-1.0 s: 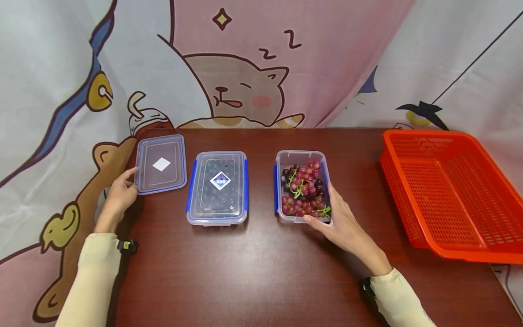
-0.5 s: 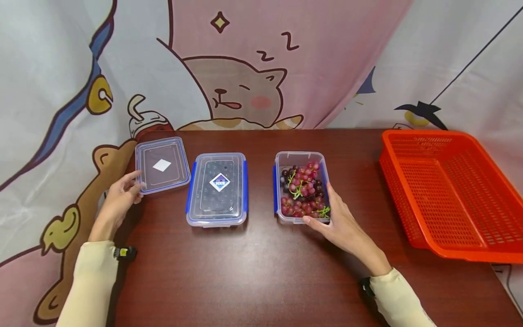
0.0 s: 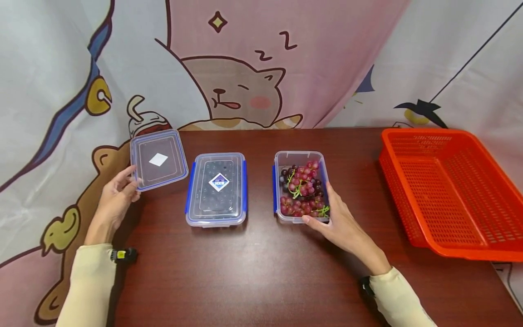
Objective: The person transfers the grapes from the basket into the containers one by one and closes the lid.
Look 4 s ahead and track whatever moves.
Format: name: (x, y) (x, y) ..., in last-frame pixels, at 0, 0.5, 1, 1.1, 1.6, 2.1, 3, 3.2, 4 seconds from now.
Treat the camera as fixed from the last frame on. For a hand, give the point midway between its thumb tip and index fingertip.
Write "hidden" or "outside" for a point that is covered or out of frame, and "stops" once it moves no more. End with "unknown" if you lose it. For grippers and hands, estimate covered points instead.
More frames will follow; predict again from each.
clear plastic lid with blue rim and diamond label: (159, 160) (164, 147) (182, 147) (188, 146) (212, 149) (238, 154) (267, 166) (274, 166) (296, 171)
left hand: (144, 173) (146, 163) (163, 161) (168, 161) (192, 162) (217, 167) (247, 178) (255, 178) (277, 182)

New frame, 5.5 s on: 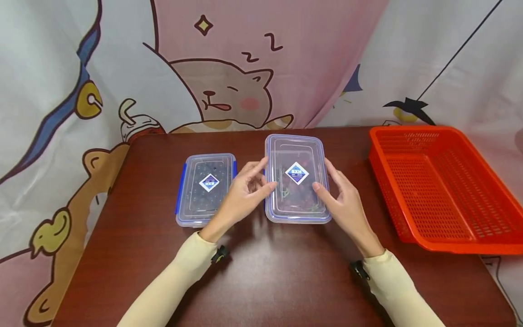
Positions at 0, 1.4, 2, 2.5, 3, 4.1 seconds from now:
clear plastic lid with blue rim and diamond label: (297, 176) (292, 182) (291, 182) (292, 183) (291, 182) (286, 181)
left hand: (278, 170) (277, 178) (277, 178) (273, 180) (274, 180) (252, 197)
right hand: (326, 172) (320, 178) (320, 178) (321, 180) (320, 188) (280, 192)

